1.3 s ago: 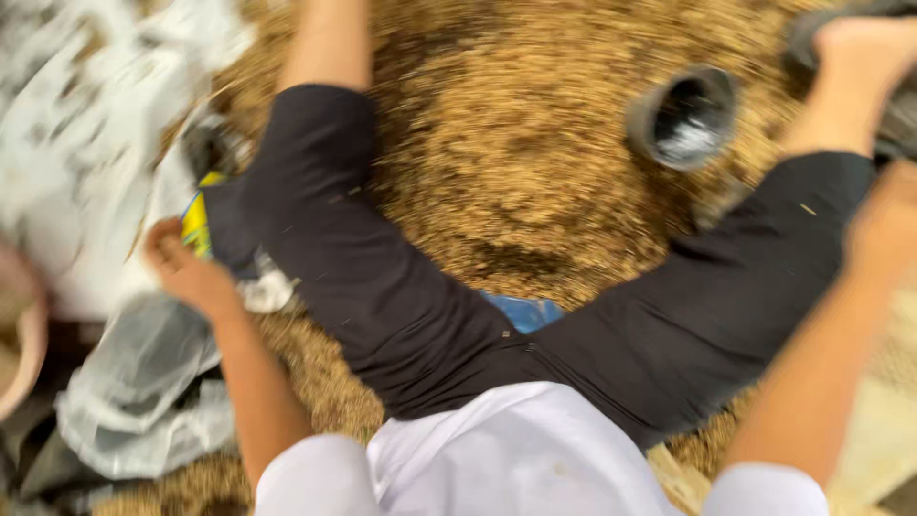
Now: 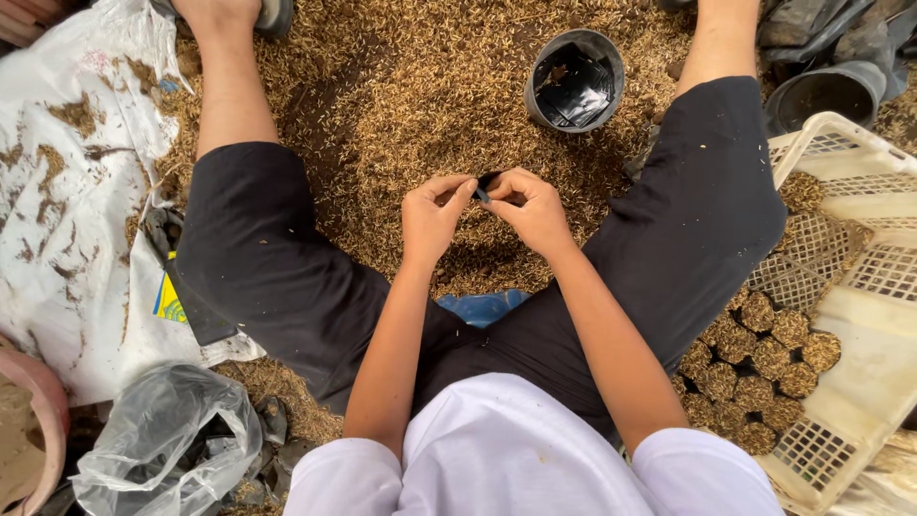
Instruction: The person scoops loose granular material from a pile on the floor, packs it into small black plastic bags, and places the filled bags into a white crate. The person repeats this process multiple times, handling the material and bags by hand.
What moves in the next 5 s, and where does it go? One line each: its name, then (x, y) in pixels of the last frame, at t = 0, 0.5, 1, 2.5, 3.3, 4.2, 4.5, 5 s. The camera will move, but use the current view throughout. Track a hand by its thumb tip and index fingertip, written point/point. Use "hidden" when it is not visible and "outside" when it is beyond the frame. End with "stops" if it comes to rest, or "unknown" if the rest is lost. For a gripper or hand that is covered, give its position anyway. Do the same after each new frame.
small black plastic bag: (484, 186) (488, 184) (488, 182) (485, 182) (393, 169) (455, 183) (449, 182) (470, 189)
left hand: (472, 185)/(472, 179) (467, 191)/(466, 185) (466, 194)/(471, 167) (472, 189)/(448, 151) (377, 182)/(382, 157) (450, 202)/(443, 167) (445, 198)/(437, 164) (465, 204)/(461, 167)
right hand: (488, 204)/(497, 204) (490, 208)/(500, 183) (510, 187)/(514, 178) (513, 192)/(509, 171) (425, 209)/(414, 156) (465, 177)/(463, 153) (481, 222)/(481, 179) (472, 185)/(477, 159)

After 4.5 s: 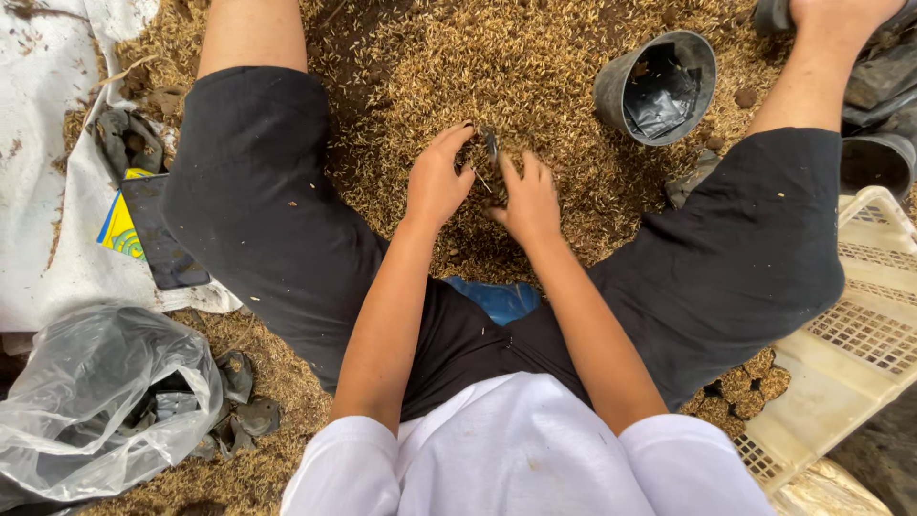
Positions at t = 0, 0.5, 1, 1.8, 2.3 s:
small black plastic bag: (480, 152) (498, 164) (483, 182) (483, 164) (474, 159)
left hand: (471, 168)/(471, 128) (489, 179)/(494, 137) (477, 179)/(496, 138) (479, 162)/(473, 147) (466, 151)/(453, 129)
right hand: (496, 200)/(506, 153) (507, 163)/(517, 134) (489, 163)/(486, 159) (517, 215)/(546, 185) (517, 180)/(520, 168)

